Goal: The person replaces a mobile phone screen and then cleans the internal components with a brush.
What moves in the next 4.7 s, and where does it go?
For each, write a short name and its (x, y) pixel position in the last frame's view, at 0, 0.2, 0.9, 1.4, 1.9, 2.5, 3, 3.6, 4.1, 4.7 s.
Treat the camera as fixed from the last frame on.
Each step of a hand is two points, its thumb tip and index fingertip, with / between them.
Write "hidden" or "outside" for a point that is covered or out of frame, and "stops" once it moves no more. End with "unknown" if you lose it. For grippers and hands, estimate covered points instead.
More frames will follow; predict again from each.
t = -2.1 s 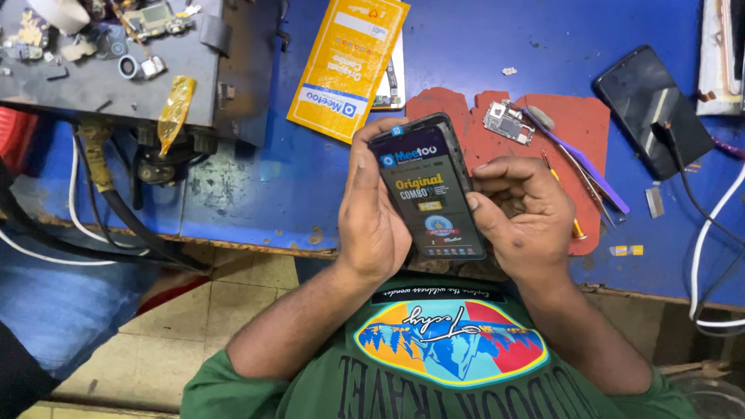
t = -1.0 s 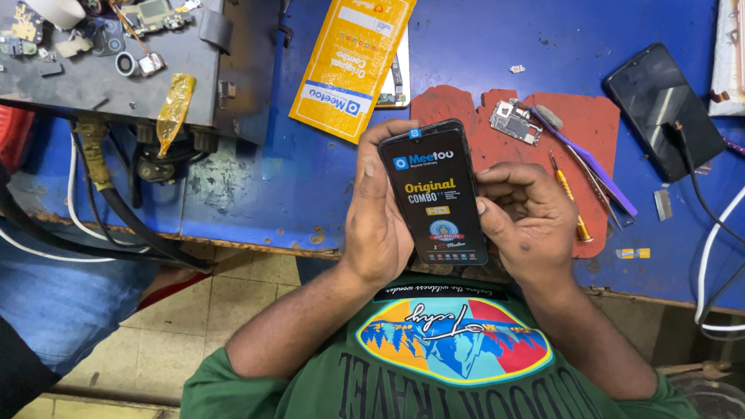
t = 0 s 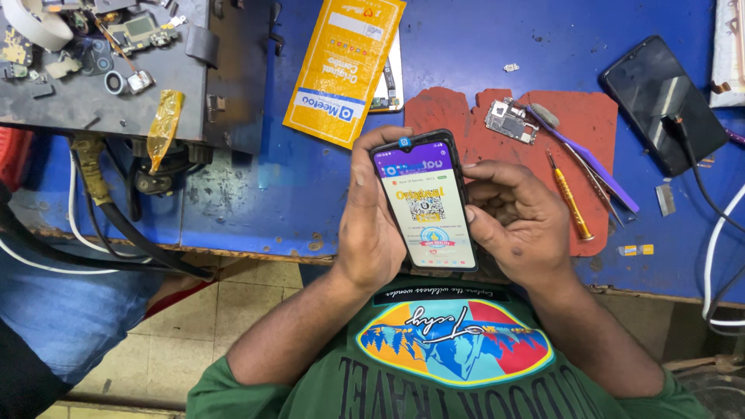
black smartphone with printed Meetoo screen film: (425, 203) (425, 204) (429, 205) (432, 206) (426, 204) (415, 190) (432, 187) (450, 202) stops
purple toothbrush: (588, 159) (588, 159) (588, 159) (588, 159) (588, 159) (588, 159) (588, 159) (588, 159) (566, 140) (518, 197)
left hand: (353, 169)/(400, 136) (358, 178)/(402, 140) (364, 171)/(413, 136) (368, 164)/(417, 143) (365, 170)/(408, 138) (410, 169)/(385, 125) (455, 214)/(381, 116) (421, 189)/(409, 172) (439, 217)/(447, 190) (435, 222)/(444, 192)
right hand: (465, 214)/(472, 172) (465, 216)/(471, 172) (472, 219)/(480, 162) (472, 219)/(485, 158) (467, 218)/(474, 177) (460, 229)/(460, 183) (460, 213)/(470, 195) (486, 214)/(494, 195) (566, 155)/(575, 137) (535, 194)/(543, 203)

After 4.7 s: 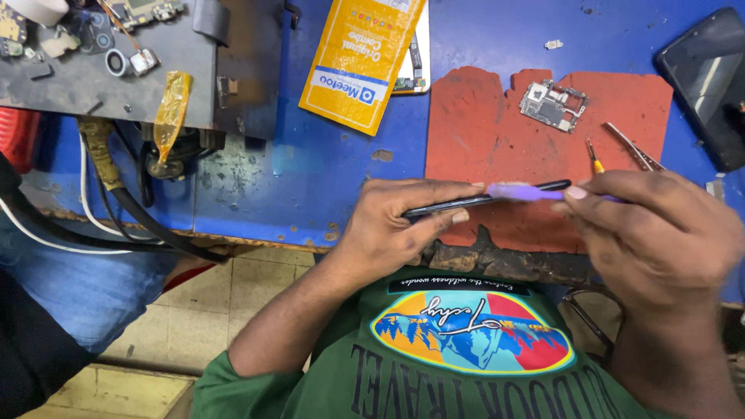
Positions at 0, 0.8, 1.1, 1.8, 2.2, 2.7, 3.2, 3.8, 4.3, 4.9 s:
black smartphone with printed Meetoo screen film: (484, 199) (491, 203) (490, 202) (481, 205) (483, 204) (496, 203) (495, 199) (495, 205) (496, 205) (501, 202)
purple toothbrush: (561, 196) (526, 209) (514, 202) (523, 208) (477, 209) (541, 203) (672, 167) (679, 246) stops
left hand: (462, 216)/(474, 184) (458, 221)/(476, 189) (454, 222)/(477, 190) (456, 219)/(477, 187) (456, 225)/(478, 189) (465, 221)/(479, 189) (467, 217)/(479, 187) (478, 215)/(491, 159) (486, 217)/(497, 158) (485, 215)/(498, 156)
right hand: (577, 192)/(586, 203) (523, 207)/(527, 202) (532, 210)/(547, 219) (504, 236)/(492, 219) (522, 240)/(506, 219) (568, 210)/(583, 221) (673, 187)/(692, 190) (503, 195)/(527, 182) (504, 197)/(539, 184) (497, 198)/(526, 183)

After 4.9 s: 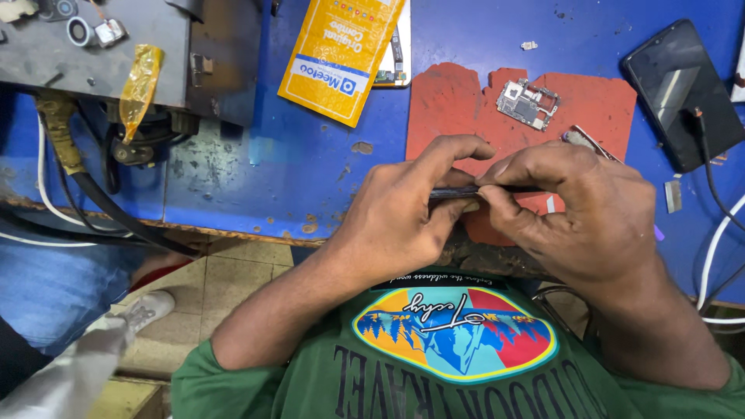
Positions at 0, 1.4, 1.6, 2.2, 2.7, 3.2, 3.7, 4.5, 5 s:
black smartphone with printed Meetoo screen film: (483, 190) (489, 194) (493, 197) (489, 201) (511, 193) (504, 185) stops
left hand: (468, 203)/(481, 143) (473, 203)/(473, 181) (471, 205)/(471, 186) (474, 212)/(475, 196) (477, 205)/(480, 188) (473, 206)/(467, 196) stops
right hand: (480, 187)/(508, 170) (493, 201)/(512, 185) (508, 198)/(512, 184) (497, 199)/(515, 197) (589, 154)/(599, 150) (508, 225)/(499, 208) (504, 226)/(496, 209) (499, 227)/(487, 210) (500, 234)/(490, 213)

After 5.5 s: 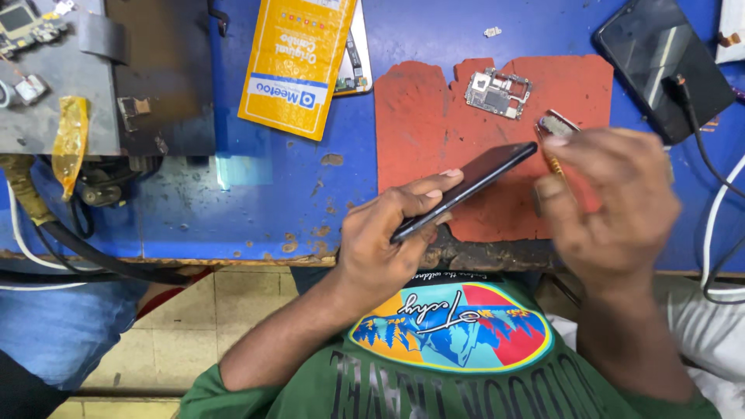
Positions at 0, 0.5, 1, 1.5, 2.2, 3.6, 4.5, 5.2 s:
black smartphone with printed Meetoo screen film: (468, 186) (456, 223) (450, 229) (442, 225) (418, 215) (440, 184) (437, 182) (400, 154)
left hand: (432, 217)/(426, 205) (428, 214)/(431, 203) (435, 221)/(434, 206) (423, 197)/(423, 177) (414, 175)/(417, 147) (361, 161)/(472, 139) (374, 166)/(463, 163) (324, 146)/(434, 121)
right hand: (544, 175)/(561, 154) (476, 227)/(480, 205) (473, 240)/(466, 206) (469, 229)/(476, 183) (454, 228)/(458, 188) (468, 213)/(519, 130) (436, 249)/(455, 175) (407, 274)/(403, 236)

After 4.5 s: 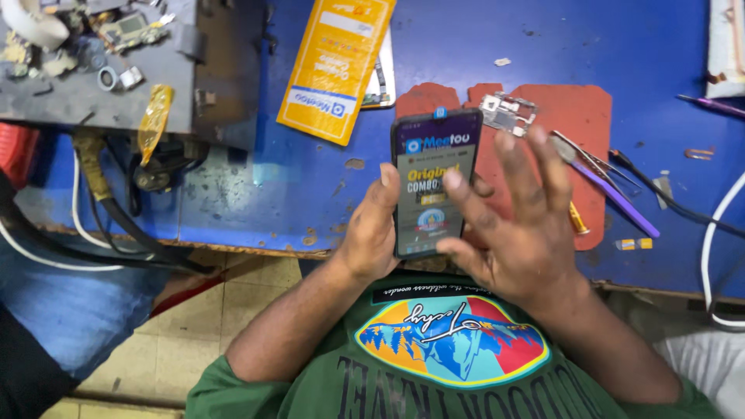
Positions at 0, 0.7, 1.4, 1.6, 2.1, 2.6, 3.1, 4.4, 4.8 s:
black smartphone with printed Meetoo screen film: (434, 184) (398, 160) (382, 158) (420, 180) (425, 180) (429, 182) (421, 175) (448, 206) (454, 209)
left hand: (379, 167)/(458, 169) (338, 149)/(431, 133) (323, 148)/(419, 133) (364, 157)/(452, 163) (367, 159)/(451, 161) (372, 159)/(462, 165) (355, 145)/(455, 142) (452, 204)/(452, 187) (460, 201)/(459, 179)
right hand: (434, 244)/(449, 176) (408, 270)/(405, 232) (429, 263)/(428, 231) (426, 252)/(427, 214) (435, 268)/(432, 234) (486, 219)/(504, 175) (499, 218)/(510, 193) (483, 216)/(492, 205) (491, 214)/(496, 200)

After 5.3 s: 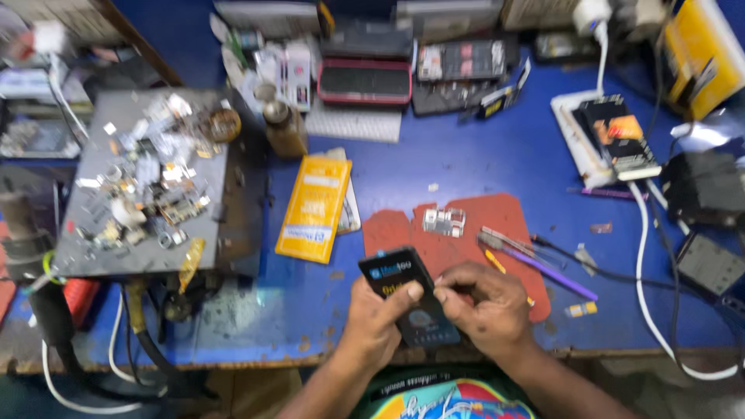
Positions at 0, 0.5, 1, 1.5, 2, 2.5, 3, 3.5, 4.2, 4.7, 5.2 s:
black smartphone with printed Meetoo screen film: (410, 297) (393, 300) (392, 313) (387, 314) (385, 148) (387, 142) stops
small orange flex cable: hidden hidden hidden hidden hidden hidden hidden hidden (514, 89) (495, 109) (503, 126)
left hand: (417, 287)/(411, 273) (398, 284)/(396, 265) (377, 283)/(383, 250) (352, 275)/(363, 248) (284, 291)/(291, 279) (282, 287)/(292, 287) (311, 339)/(314, 330) (324, 358)/(300, 339) (323, 326)/(307, 306) (338, 314)/(331, 310) (335, 330)/(327, 319)
right hand: (441, 291)/(442, 286) (452, 304)/(448, 282) (428, 331)/(422, 306) (431, 324)/(420, 305) (409, 164)/(407, 156) (567, 192)/(562, 185) (576, 284)/(578, 284) (504, 124)/(492, 116) (627, 91)/(604, 61) (521, 135)/(500, 113) (655, 224)/(657, 214)

